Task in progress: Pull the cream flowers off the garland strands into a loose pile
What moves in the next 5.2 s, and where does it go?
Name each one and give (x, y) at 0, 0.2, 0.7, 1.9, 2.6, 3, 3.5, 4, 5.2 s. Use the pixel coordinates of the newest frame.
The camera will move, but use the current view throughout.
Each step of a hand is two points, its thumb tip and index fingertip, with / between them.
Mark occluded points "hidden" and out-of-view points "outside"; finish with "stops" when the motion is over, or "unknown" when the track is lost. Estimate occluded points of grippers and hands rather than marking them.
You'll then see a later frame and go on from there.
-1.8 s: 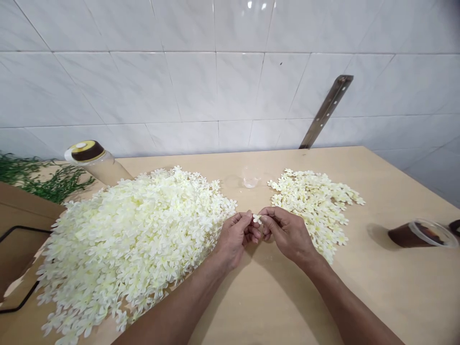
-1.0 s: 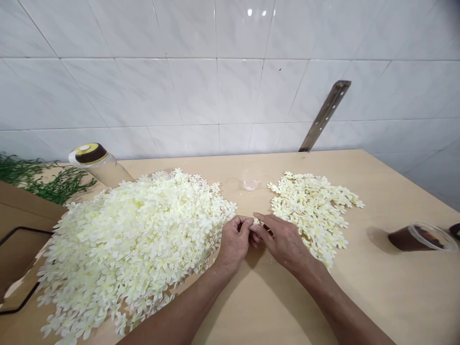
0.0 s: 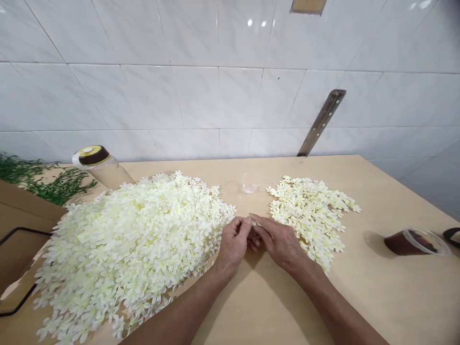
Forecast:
right hand: (260, 227)/(250, 216) (259, 229)/(252, 214) (259, 229)/(257, 230) (262, 224)/(258, 229) (258, 226)/(252, 224) (259, 226)/(259, 238) (263, 225)/(257, 216) (265, 224)/(254, 225) (260, 227)/(252, 227)

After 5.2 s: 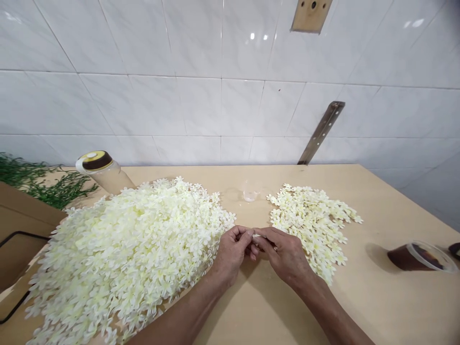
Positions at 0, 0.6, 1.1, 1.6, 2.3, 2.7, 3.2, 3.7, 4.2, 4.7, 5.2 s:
left hand: (255, 229)/(255, 237) (255, 227)/(258, 242) (257, 231)/(260, 245) (258, 232)/(261, 243) (256, 230)/(262, 247) (257, 230)/(259, 241) stops
right hand: (261, 237)/(252, 236) (262, 237)/(257, 227) (258, 236)/(251, 229) (277, 225)/(270, 230) (260, 243)/(254, 215) (262, 205)/(258, 195) (249, 197)/(249, 198) (249, 197)/(252, 204) (245, 196)/(246, 200) (250, 185)/(249, 186) (268, 211)/(264, 211)

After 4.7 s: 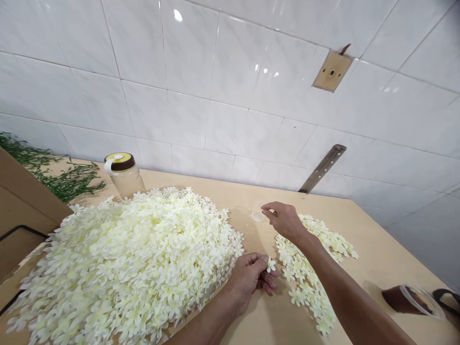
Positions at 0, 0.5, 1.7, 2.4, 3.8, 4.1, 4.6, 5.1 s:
small cream flower: (270, 265) (272, 264) (275, 264) (270, 256) (266, 255) (268, 256) (270, 259) (272, 263)
left hand: (271, 256)/(269, 268) (274, 258)/(272, 268) (274, 255)/(269, 267) (273, 252)/(271, 264) (269, 252)/(267, 261) (271, 254)/(268, 263) (272, 257)/(267, 262) (278, 263)/(270, 263)
right hand: (265, 209)/(263, 209) (285, 238)/(278, 236) (283, 257)/(274, 254) (277, 259)/(270, 255) (272, 258)/(267, 256) (272, 259)/(269, 259) (276, 255)/(270, 262) (277, 253)/(273, 266)

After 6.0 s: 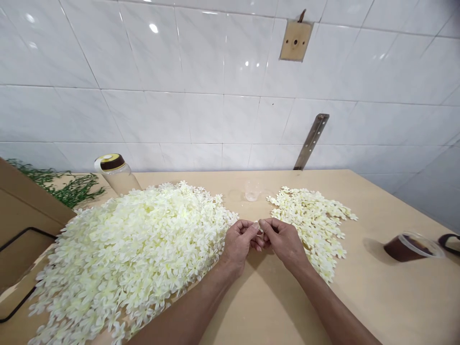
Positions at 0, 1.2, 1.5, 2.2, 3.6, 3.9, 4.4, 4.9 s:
left hand: (261, 224)/(257, 228) (259, 225)/(258, 235) (257, 225)/(258, 235) (254, 225)/(257, 234) (264, 229)/(262, 232) stops
right hand: (261, 220)/(261, 234) (265, 218)/(264, 233) (272, 215)/(273, 226) (262, 225)/(261, 224) (265, 224)/(264, 226) stops

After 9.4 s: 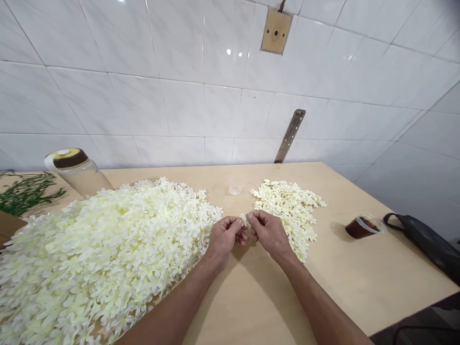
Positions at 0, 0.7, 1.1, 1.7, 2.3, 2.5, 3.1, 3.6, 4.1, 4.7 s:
small cream flower: (244, 220) (243, 221) (243, 220) (241, 223) (237, 227) (239, 227) (242, 227) (246, 226) (249, 225) (244, 222)
small cream flower: hidden hidden hidden (258, 209) (251, 217) (251, 218) (248, 222) (251, 223) (281, 206) hidden
right hand: (248, 214)/(249, 225) (248, 218)/(244, 223) (249, 217)/(246, 223) (261, 208)/(260, 215) (255, 216)/(254, 215) (254, 219)/(253, 212) (252, 220)/(251, 218) (251, 220)/(252, 222) (287, 203)/(284, 207) (246, 203)/(244, 205)

